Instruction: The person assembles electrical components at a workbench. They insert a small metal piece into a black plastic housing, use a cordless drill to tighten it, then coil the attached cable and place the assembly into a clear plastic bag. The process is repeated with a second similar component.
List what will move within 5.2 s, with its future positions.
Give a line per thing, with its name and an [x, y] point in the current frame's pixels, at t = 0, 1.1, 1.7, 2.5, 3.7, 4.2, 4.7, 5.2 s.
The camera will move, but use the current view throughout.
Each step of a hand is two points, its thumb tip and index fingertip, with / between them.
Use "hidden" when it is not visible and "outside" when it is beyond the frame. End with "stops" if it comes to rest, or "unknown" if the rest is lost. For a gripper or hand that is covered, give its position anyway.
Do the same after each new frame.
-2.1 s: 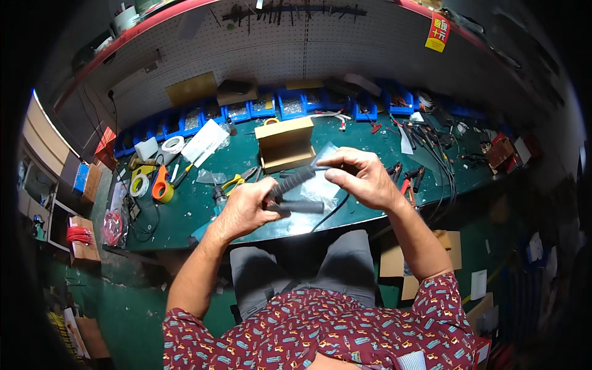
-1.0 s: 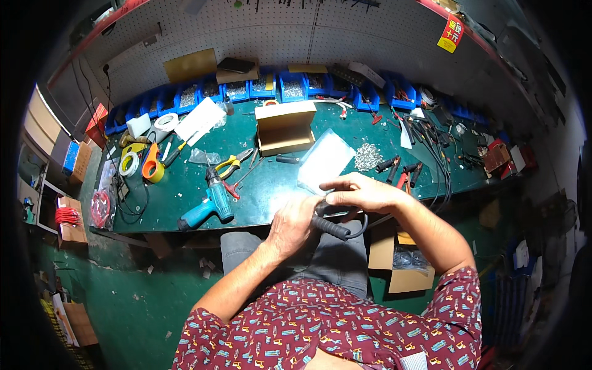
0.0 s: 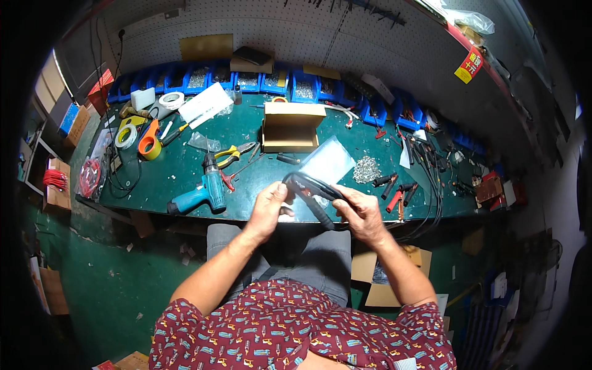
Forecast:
black cable with clamps: [313, 192] [307, 196] [293, 191] [323, 190] [318, 208] [341, 228] [349, 219] [337, 214]
clear zip bag: [326, 165] [326, 165] [326, 165] [326, 165] [326, 165] [330, 159] [272, 164] [217, 110]
stack of clear zip bags: [326, 165] [326, 165] [326, 165] [326, 165] [326, 165] [331, 159] [267, 160] [217, 110]
left hand: [285, 185]/[295, 189] [285, 193]/[281, 191] [279, 173]/[278, 168] [298, 237]/[296, 226] [304, 198]/[306, 200] [310, 148]/[307, 148] [239, 154]/[236, 158] [204, 95]/[207, 96]
right hand: [334, 204]/[331, 187] [322, 206]/[323, 198] [297, 201]/[294, 196] [316, 201]/[318, 192] [320, 219]/[315, 213] [345, 234]/[339, 228] [354, 225]/[347, 223] [342, 221]/[336, 218]

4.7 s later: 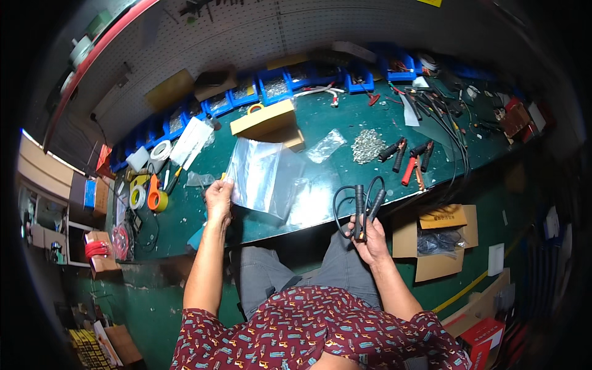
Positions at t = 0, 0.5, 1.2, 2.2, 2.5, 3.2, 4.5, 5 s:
black cable with clamps: [361, 209] [346, 207] [335, 204] [338, 207] [334, 208] [307, 203] [305, 198] [315, 199]
clear zip bag: [264, 178] [182, 157] [236, 173] [270, 205] [281, 201] [267, 199] [283, 191] [279, 186]
stack of clear zip bags: [257, 176] [177, 159] [229, 179] [224, 209] stops
left hand: [231, 178]/[231, 183] [168, 148]/[172, 146] [215, 154]/[216, 156] [196, 194]/[188, 188] [262, 236]/[259, 211] [249, 218]/[249, 213] [295, 206]/[289, 208] [284, 194]/[277, 197]
right hand: [366, 215]/[359, 213] [352, 213]/[347, 211] [345, 210]/[334, 209] [346, 209]/[335, 207] [342, 214]/[331, 212] [310, 216]/[319, 183] [298, 215]/[300, 212] [313, 206]/[315, 195]

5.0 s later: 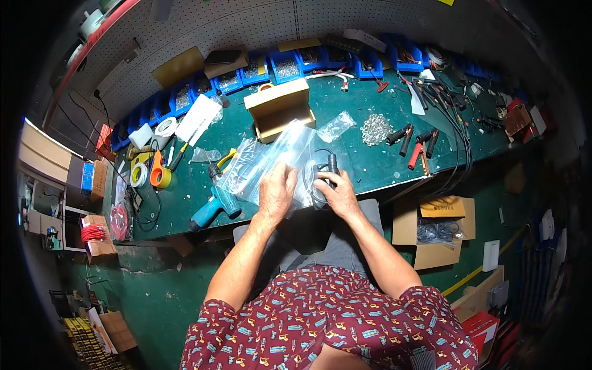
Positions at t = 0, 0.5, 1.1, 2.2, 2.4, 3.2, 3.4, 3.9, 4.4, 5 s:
black cable with clamps: [324, 178] [336, 192] [330, 193] [337, 193] [337, 194] [338, 192] [340, 190] [335, 200] [343, 192] [323, 191]
clear zip bag: [290, 162] [303, 163] [308, 162] [306, 165] [306, 160] [308, 161] [309, 159] [310, 170] stops
left hand: [294, 170]/[287, 174] [310, 180]/[305, 181] [309, 180]/[305, 181] [300, 193]/[296, 186] [304, 196]/[295, 194] [309, 193]/[305, 192] [310, 193]/[304, 191] [283, 179]/[272, 167] [296, 181]/[341, 178] [308, 217]/[310, 195]
right hand: [322, 185]/[324, 174] [354, 204]/[342, 173] [337, 207]/[334, 178] [342, 190]/[338, 172] [343, 188]/[337, 174] [352, 181]/[336, 174] [355, 182]/[337, 174] [343, 215]/[337, 196] [355, 207]/[349, 186] [388, 246]/[390, 200]

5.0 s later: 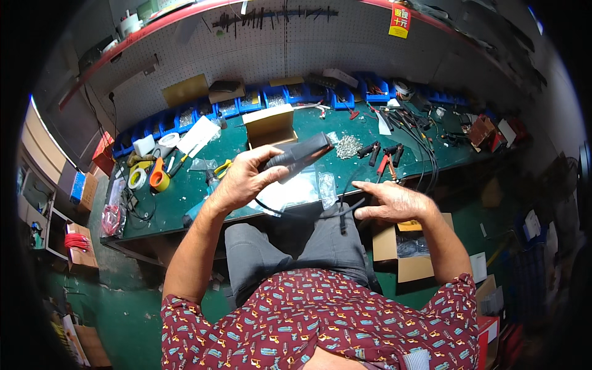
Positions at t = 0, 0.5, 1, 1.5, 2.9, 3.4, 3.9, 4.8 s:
black cable with clamps: [301, 162] [305, 168] [290, 113] [292, 126] [295, 134] [300, 130] [300, 155] [278, 150]
left hand: [290, 176]/[291, 165] [311, 169]/[303, 155] [267, 125]/[277, 116] [281, 154]/[286, 141] [276, 156]/[283, 150] [278, 154]/[286, 146] [280, 143]/[284, 139] [264, 158]/[272, 160]
right hand: [356, 207]/[354, 176] [325, 171]/[325, 150] [317, 119]/[298, 120] [308, 114]/[296, 103] [312, 95]/[303, 100] [346, 100]/[333, 100] [286, 151]/[280, 135] [309, 128]/[286, 137]

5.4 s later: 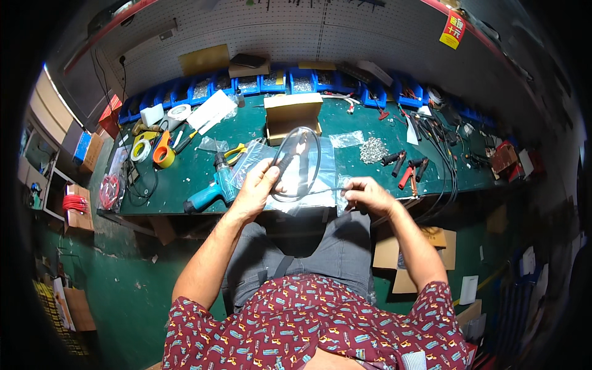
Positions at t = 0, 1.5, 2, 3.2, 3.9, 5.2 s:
black cable with clamps: [297, 165] [319, 186] [334, 203] [330, 228] [322, 225] [324, 213]
clear zip bag: [305, 174] [305, 174] [305, 174] [316, 165] [319, 166] [342, 174]
left hand: [277, 166]/[284, 165] [307, 190]/[312, 185] [320, 209]/[319, 202] [300, 205]/[302, 200] [306, 202]/[302, 199] [315, 208]/[315, 205]
right hand: [345, 196]/[344, 197] [324, 179]/[312, 176] [329, 209]/[329, 204] [329, 237]/[324, 232] [319, 235]/[317, 229] [320, 218]/[320, 206]

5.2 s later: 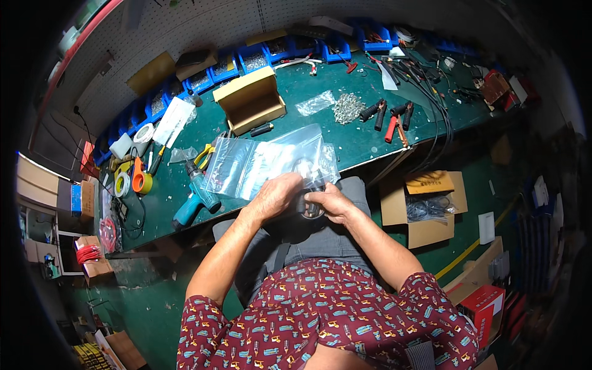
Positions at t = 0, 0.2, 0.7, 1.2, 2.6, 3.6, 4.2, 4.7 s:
black cable with clamps: [310, 191] [310, 185] [314, 174] [314, 167] [294, 160] [310, 153] [267, 169] [270, 174]
clear zip bag: [294, 159] [301, 162] [297, 154] [303, 153] [288, 166] [298, 158] [270, 165] [263, 169]
left hand: [297, 189]/[297, 186] [293, 190]/[293, 187] [302, 186]/[302, 180] [306, 197]/[305, 171] [278, 179]/[272, 155] [271, 145]/[272, 145] [251, 127]/[252, 131] [254, 140]/[254, 138]
right hand: [306, 197]/[305, 184] [308, 192]/[306, 177] [310, 177]/[312, 166] [308, 164]/[314, 156] [308, 132]/[312, 137] [334, 111]/[337, 117] [271, 144]/[272, 117] [264, 140]/[267, 133]

